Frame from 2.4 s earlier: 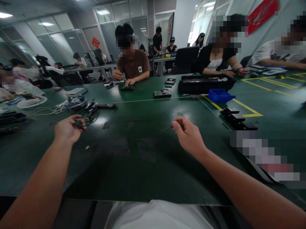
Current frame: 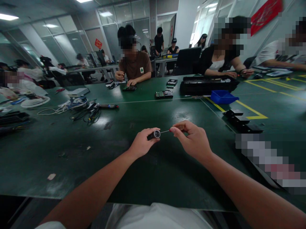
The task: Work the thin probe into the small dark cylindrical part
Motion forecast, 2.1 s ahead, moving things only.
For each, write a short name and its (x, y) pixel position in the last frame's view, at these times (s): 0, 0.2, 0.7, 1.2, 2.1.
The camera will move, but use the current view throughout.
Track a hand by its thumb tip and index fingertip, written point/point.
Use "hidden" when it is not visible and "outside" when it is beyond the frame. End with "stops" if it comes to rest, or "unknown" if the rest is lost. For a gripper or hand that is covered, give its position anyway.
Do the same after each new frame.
thin metal probe with red handle: (171, 130) (172, 132) (172, 132) (171, 128) (176, 125)
right hand: (172, 129)/(173, 128) (174, 130)/(171, 130) (175, 128)/(170, 127) (174, 124)/(173, 125) (179, 122)/(178, 123)

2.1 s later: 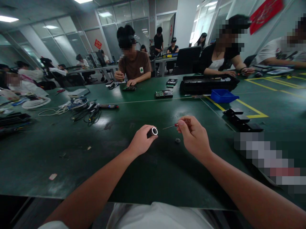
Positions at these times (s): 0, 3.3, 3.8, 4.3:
small dark cylindrical part with silver rim: (153, 132) hidden hidden (71, 127)

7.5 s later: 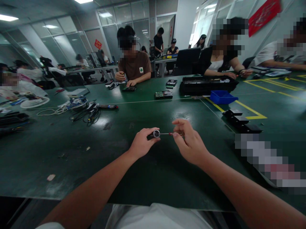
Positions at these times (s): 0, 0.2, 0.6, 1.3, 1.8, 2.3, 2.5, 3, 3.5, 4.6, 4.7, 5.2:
thin metal probe with red handle: (172, 134) (171, 134) (170, 132) (177, 126) (174, 127) (174, 127) (173, 127) (173, 128) (173, 128) (171, 130) stops
right hand: (174, 132)/(172, 124) (173, 130)/(171, 128) (171, 131)/(170, 133) (184, 117)/(180, 122) (179, 122)/(176, 123) (179, 122)/(176, 124) (178, 122)/(175, 124) (176, 122)/(175, 126) (176, 122)/(175, 127) (173, 129)/(171, 129) (173, 126)/(172, 130) (173, 126)/(169, 131)

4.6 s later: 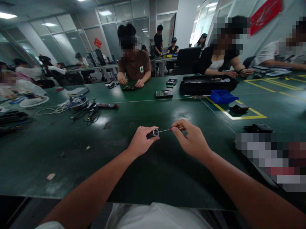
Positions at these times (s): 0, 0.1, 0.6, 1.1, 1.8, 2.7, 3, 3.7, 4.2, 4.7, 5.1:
right hand: (174, 128)/(171, 128) (174, 125)/(172, 130) (174, 125)/(169, 130) (174, 125)/(169, 125) (174, 123)/(173, 125) (178, 120)/(174, 124) (175, 120)/(173, 125) (174, 124)/(170, 129) (174, 125)/(171, 123) stops

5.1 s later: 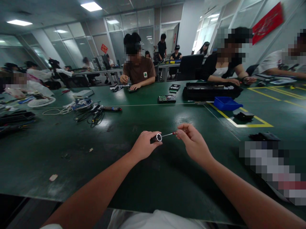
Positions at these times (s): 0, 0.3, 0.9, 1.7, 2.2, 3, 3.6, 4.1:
right hand: (178, 130)/(176, 129) (183, 124)/(181, 128) (180, 127)/(177, 130) (179, 132)/(173, 128) (178, 130)/(172, 131) (184, 125)/(180, 128) (176, 130)/(176, 134) (179, 130)/(177, 129)

